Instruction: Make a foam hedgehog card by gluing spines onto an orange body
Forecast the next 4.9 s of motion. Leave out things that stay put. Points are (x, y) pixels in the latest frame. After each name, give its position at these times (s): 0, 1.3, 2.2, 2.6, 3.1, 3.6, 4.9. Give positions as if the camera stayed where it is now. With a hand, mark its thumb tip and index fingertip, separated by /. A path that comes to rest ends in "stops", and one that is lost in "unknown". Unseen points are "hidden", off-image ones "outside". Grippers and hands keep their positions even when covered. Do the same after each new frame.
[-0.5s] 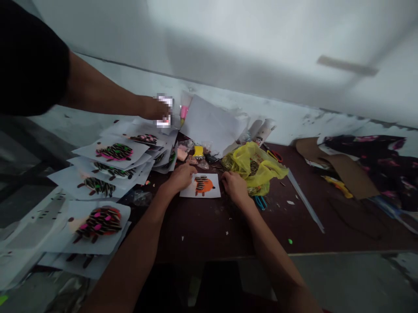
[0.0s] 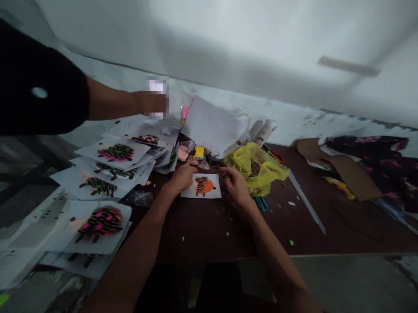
short brown twig spine: (220, 170) (202, 184) (200, 184) (200, 184) (200, 183) hidden hidden
left hand: (190, 173)/(198, 172) (188, 176)/(196, 174) (192, 187)/(193, 179) (193, 187)/(194, 180) (194, 188)/(194, 180) (193, 184)/(193, 180) (193, 173)/(197, 174)
right hand: (225, 176)/(218, 171) (202, 192)/(199, 194) (201, 192)/(198, 195) (202, 191)/(197, 193) (201, 191)/(198, 194) (210, 184)/(206, 185) (218, 166)/(215, 166)

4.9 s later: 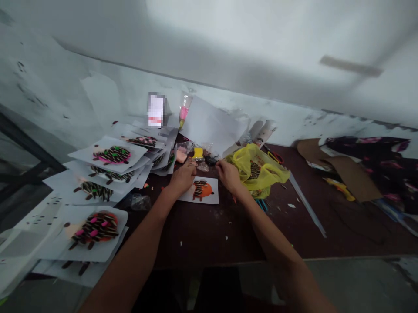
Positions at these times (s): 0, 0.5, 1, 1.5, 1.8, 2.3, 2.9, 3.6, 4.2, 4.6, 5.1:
short brown twig spine: (216, 163) (207, 184) (203, 185) (202, 185) (202, 185) hidden hidden hidden hidden hidden hidden
right hand: (217, 168)/(214, 168) (211, 186)/(208, 186) (207, 187)/(203, 188) (207, 187)/(204, 190) (206, 187)/(204, 190) (218, 176)/(215, 177) (218, 168)/(216, 170) (211, 188)/(208, 189) (209, 189)/(204, 189) (208, 189)/(205, 190) (207, 189)/(206, 193)

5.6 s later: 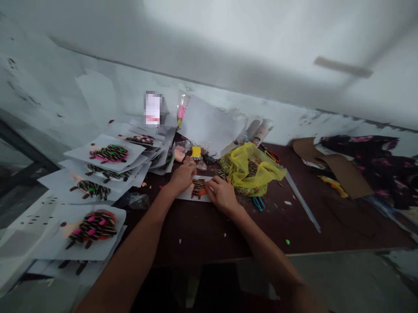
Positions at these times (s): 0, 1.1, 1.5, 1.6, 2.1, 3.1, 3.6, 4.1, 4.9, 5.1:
short brown twig spine: hidden (213, 178) (203, 185) (202, 185) (203, 185) hidden hidden hidden hidden hidden
short brown twig spine: hidden hidden hidden hidden hidden hidden hidden (215, 174) (204, 180) (204, 179)
right hand: (207, 185)/(205, 186) (218, 178)/(212, 177) (206, 186)/(204, 186) (206, 186)/(203, 186) (205, 185)/(202, 188) (224, 174)/(220, 175) (220, 170)/(219, 172) (217, 174)/(214, 172) (209, 180)/(206, 179) (208, 180)/(204, 179)

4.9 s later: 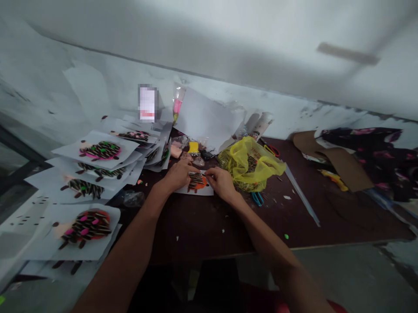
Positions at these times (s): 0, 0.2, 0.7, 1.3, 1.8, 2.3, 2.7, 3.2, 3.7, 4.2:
right hand: (207, 176)/(204, 175) (206, 176)/(202, 176) (206, 176)/(203, 178) (206, 176)/(203, 179) (217, 169)/(212, 168) (220, 167)/(218, 167) (217, 166)/(215, 166) (212, 178)/(208, 178) (208, 179)/(205, 178) (207, 178)/(206, 181)

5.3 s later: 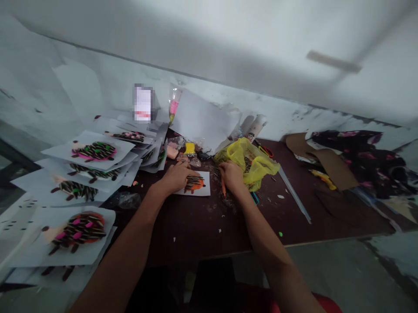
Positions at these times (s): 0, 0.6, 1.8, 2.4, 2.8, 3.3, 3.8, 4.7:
short brown twig spine: hidden (215, 167) (198, 185) (196, 184) (196, 184) hidden hidden hidden
right hand: (220, 168)/(219, 170) (218, 168)/(215, 167) (200, 185)/(199, 187) (197, 184)/(198, 185) (199, 184)/(197, 184) (215, 173)/(214, 175) (217, 174)/(216, 175) (215, 169)/(214, 170)

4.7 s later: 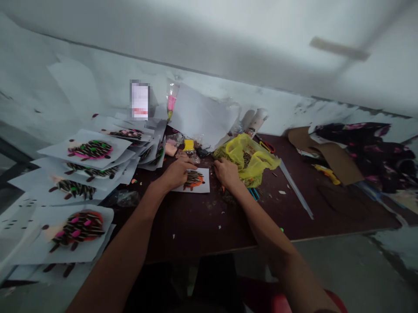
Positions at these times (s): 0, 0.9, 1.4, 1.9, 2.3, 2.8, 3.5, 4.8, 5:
short brown twig spine: hidden hidden hidden hidden hidden hidden (210, 175) (200, 181) (200, 181)
left hand: (185, 172)/(198, 170) (192, 174)/(200, 173) (193, 175)/(200, 174) stops
right hand: (215, 165)/(215, 167) (204, 177)/(202, 178) (203, 177)/(200, 177) (203, 178)/(201, 179) (213, 169)/(212, 170) (218, 163)/(217, 165) (213, 176)/(209, 174) (204, 179)/(201, 180) (204, 179)/(201, 181)

